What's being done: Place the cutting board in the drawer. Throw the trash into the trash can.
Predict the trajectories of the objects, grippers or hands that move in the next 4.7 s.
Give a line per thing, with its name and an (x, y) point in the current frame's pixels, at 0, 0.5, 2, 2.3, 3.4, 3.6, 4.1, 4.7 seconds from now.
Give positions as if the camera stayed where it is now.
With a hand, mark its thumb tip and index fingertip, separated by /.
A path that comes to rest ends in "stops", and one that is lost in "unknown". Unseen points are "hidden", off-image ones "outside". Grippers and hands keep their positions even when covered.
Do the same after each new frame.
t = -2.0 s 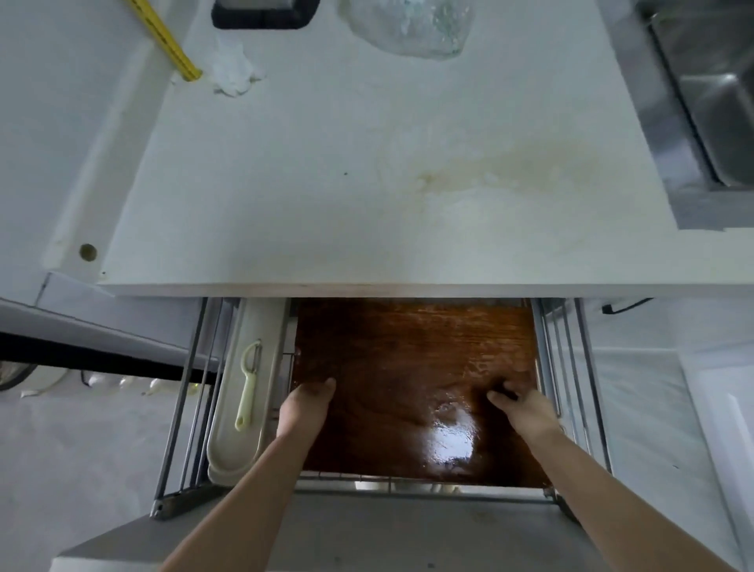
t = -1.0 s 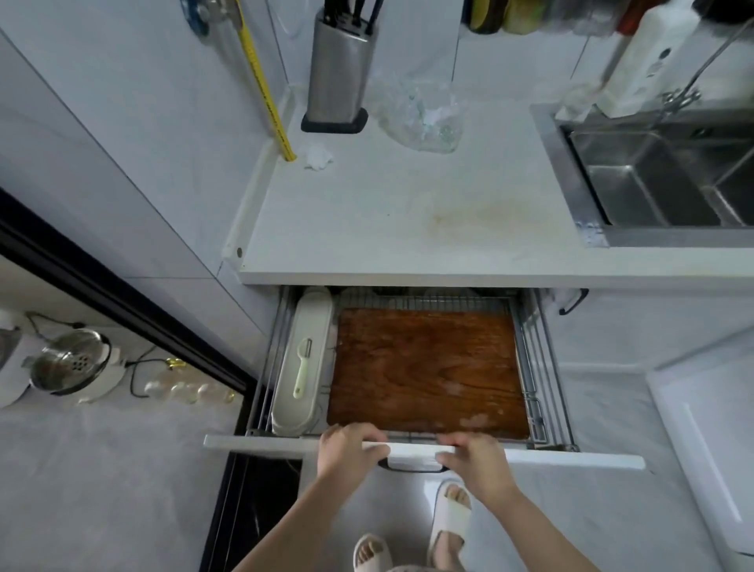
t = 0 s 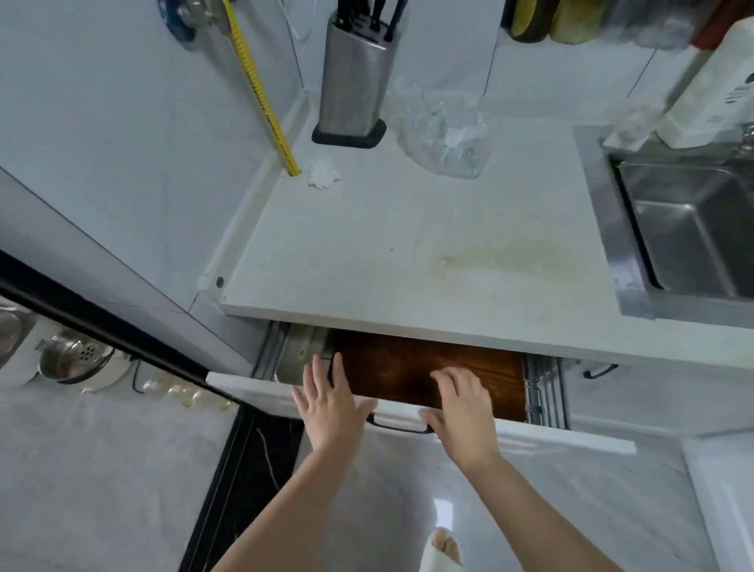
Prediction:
white-fronted wire drawer: (406, 413) (416, 364) hidden hidden hidden hidden hidden hidden
crumpled white tissue: (323, 175) (323, 175) (318, 161) (348, 161) (427, 137) (480, 162) hidden hidden
clear plastic bag: (445, 136) (445, 136) (445, 136) (445, 136) (472, 156) (525, 179) outside outside
left hand: (374, 390)/(331, 348) (400, 330)/(377, 297) (319, 176)/(329, 179) (346, 166)/(355, 161) (454, 90)/(445, 99) (533, 110)/(523, 118) outside outside
right hand: (423, 421)/(433, 385) (447, 366)/(453, 332) (396, 197)/(402, 203) (431, 159)/(442, 133) (482, 133)/(466, 117) (538, 160)/(514, 143) outside outside

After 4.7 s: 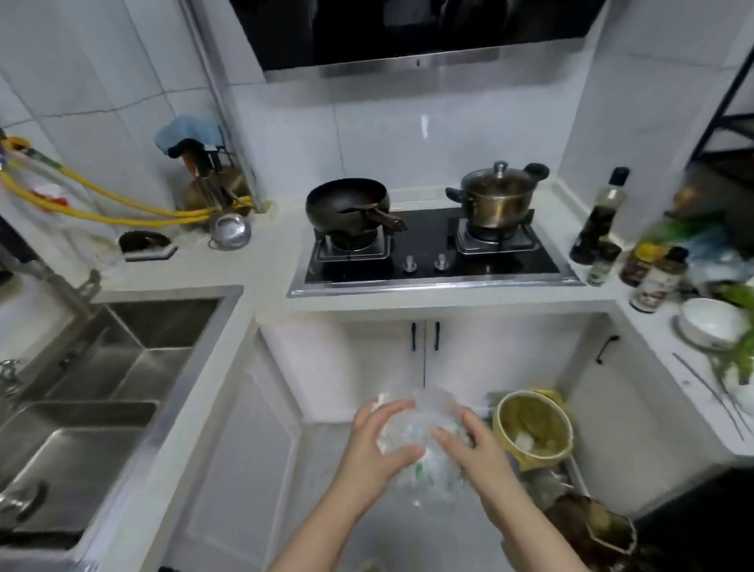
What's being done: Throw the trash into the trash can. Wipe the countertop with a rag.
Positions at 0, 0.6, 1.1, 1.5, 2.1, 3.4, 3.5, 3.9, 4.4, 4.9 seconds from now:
crumpled white tissue: hidden (484, 372) (517, 389) (526, 388) hidden hidden hidden hidden hidden hidden
clear plastic bag: (422, 446) (531, 394) (559, 397) (557, 400) (536, 374) hidden hidden hidden hidden hidden
left hand: (424, 448)/(413, 402) (479, 374)/(485, 368) (518, 384)/(515, 384) (540, 401)/(531, 396) (518, 387)/(516, 390) (243, 356)/(246, 370) (222, 350)/(223, 365) (192, 258)/(194, 277) (181, 170)/(178, 174) (172, 136)/(160, 133)
right hand: (424, 429)/(431, 413) (542, 398)/(556, 394) (565, 404)/(577, 409) (545, 409)/(572, 412) (533, 404)/(525, 405) (271, 331)/(278, 341) (251, 321)/(257, 331) (213, 247)/(217, 255) (201, 164)/(203, 169) (192, 129)/(191, 115)

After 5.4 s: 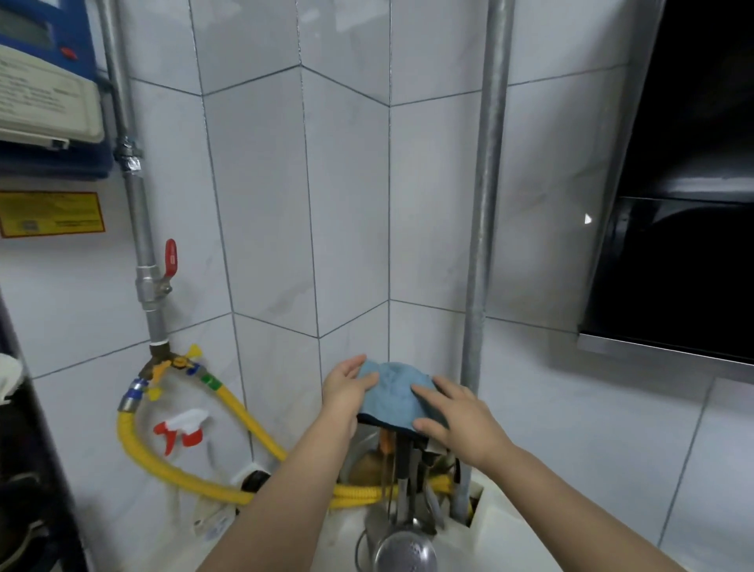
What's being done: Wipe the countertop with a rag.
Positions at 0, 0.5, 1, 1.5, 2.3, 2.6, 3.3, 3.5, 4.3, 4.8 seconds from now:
blue rag with black trim: (396, 395) (447, 377) outside outside hidden hidden hidden hidden hidden hidden
left hand: (376, 377)/(365, 360) (445, 328)/(451, 300) (426, 491)/(443, 444) outside unknown
right hand: (412, 417)/(412, 379) (456, 350)/(457, 317) (455, 521)/(467, 481) outside unknown

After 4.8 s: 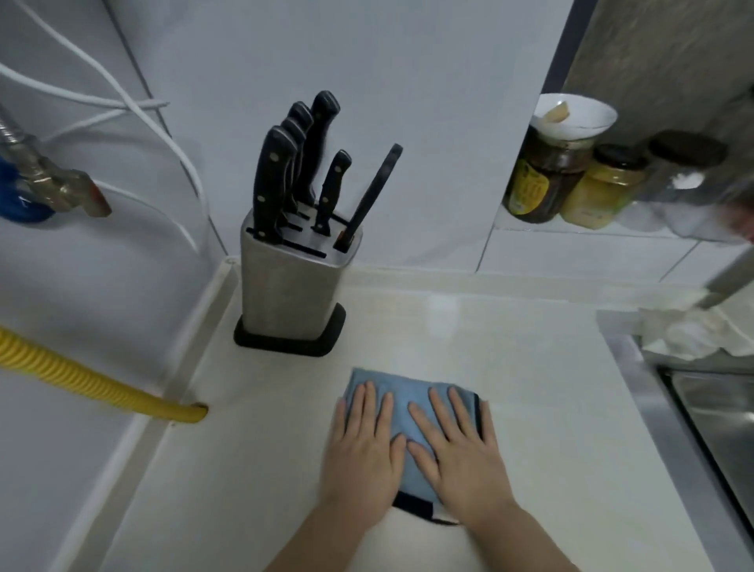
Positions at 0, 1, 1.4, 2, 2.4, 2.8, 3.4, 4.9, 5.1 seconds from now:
blue rag with black trim: (410, 439) (510, 454) (601, 504) (589, 341) (613, 399) (652, 546) (475, 541) outside outside
left hand: (396, 443)/(381, 415) (501, 450)/(475, 433) (602, 519)/(563, 479) (587, 341)/(573, 312) (606, 401)/(591, 362) (668, 571)/(624, 497) (462, 542)/(447, 482) outside outside
right hand: (412, 441)/(415, 410) (521, 452)/(511, 414) (626, 502)/(605, 457) (604, 340)/(594, 312) (627, 400)/(622, 365) (671, 561)/(659, 509) (490, 570)/(470, 477) outside outside

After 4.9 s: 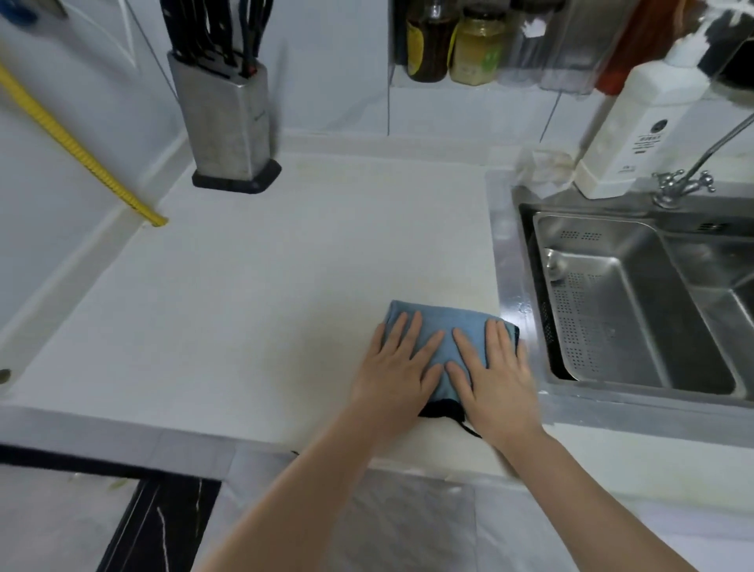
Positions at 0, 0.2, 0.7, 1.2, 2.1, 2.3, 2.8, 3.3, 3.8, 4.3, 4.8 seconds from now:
blue rag with black trim: (445, 354) (378, 346) (183, 346) (178, 365) (649, 431) (701, 437) outside outside outside outside outside
left hand: (440, 358)/(435, 332) (365, 350)/(371, 322) (153, 359)/(174, 317) (160, 374)/(154, 332) (690, 441)/(609, 395) outside/(660, 397) outside outside outside outside outside
right hand: (454, 355)/(463, 335) (384, 348)/(397, 328) (181, 343)/(211, 318) (180, 370)/(188, 332) (682, 436)/(658, 403) (733, 443)/(702, 415) outside outside outside outside outside

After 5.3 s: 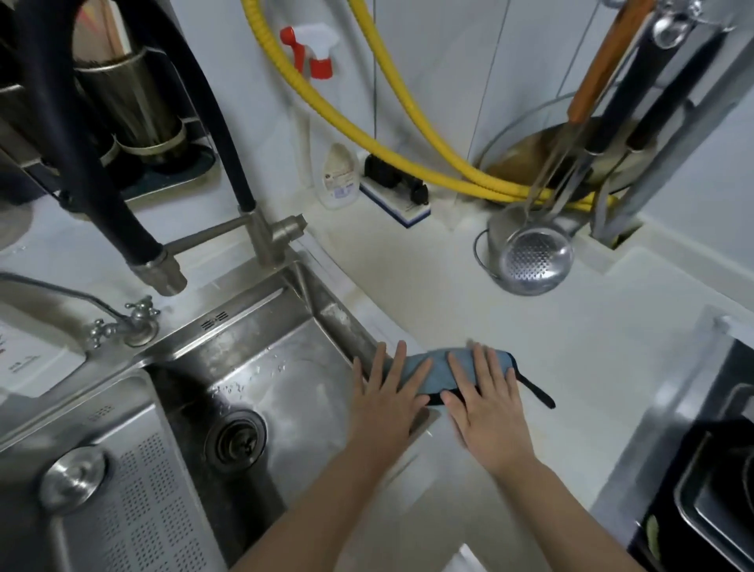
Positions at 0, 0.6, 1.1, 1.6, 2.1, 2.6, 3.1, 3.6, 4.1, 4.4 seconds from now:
blue rag with black trim: (444, 373) (359, 262) (342, 239) (347, 237) (422, 318) (452, 380) (414, 464) (186, 422) outside outside
left hand: (424, 403)/(418, 364) (340, 297)/(336, 272) (327, 248)/(319, 221) (333, 244)/(331, 222) (416, 345)/(413, 344) (414, 402)/(405, 396) (326, 470)/(331, 451) (176, 391)/(174, 358) outside outside
right hand: (450, 384)/(455, 353) (364, 273)/(363, 258) (351, 253)/(349, 239) (358, 258)/(356, 241) (450, 345)/(441, 329) (427, 397)/(433, 366) (398, 437)/(389, 419) (195, 397)/(179, 362) (143, 49)/(114, 5) outside

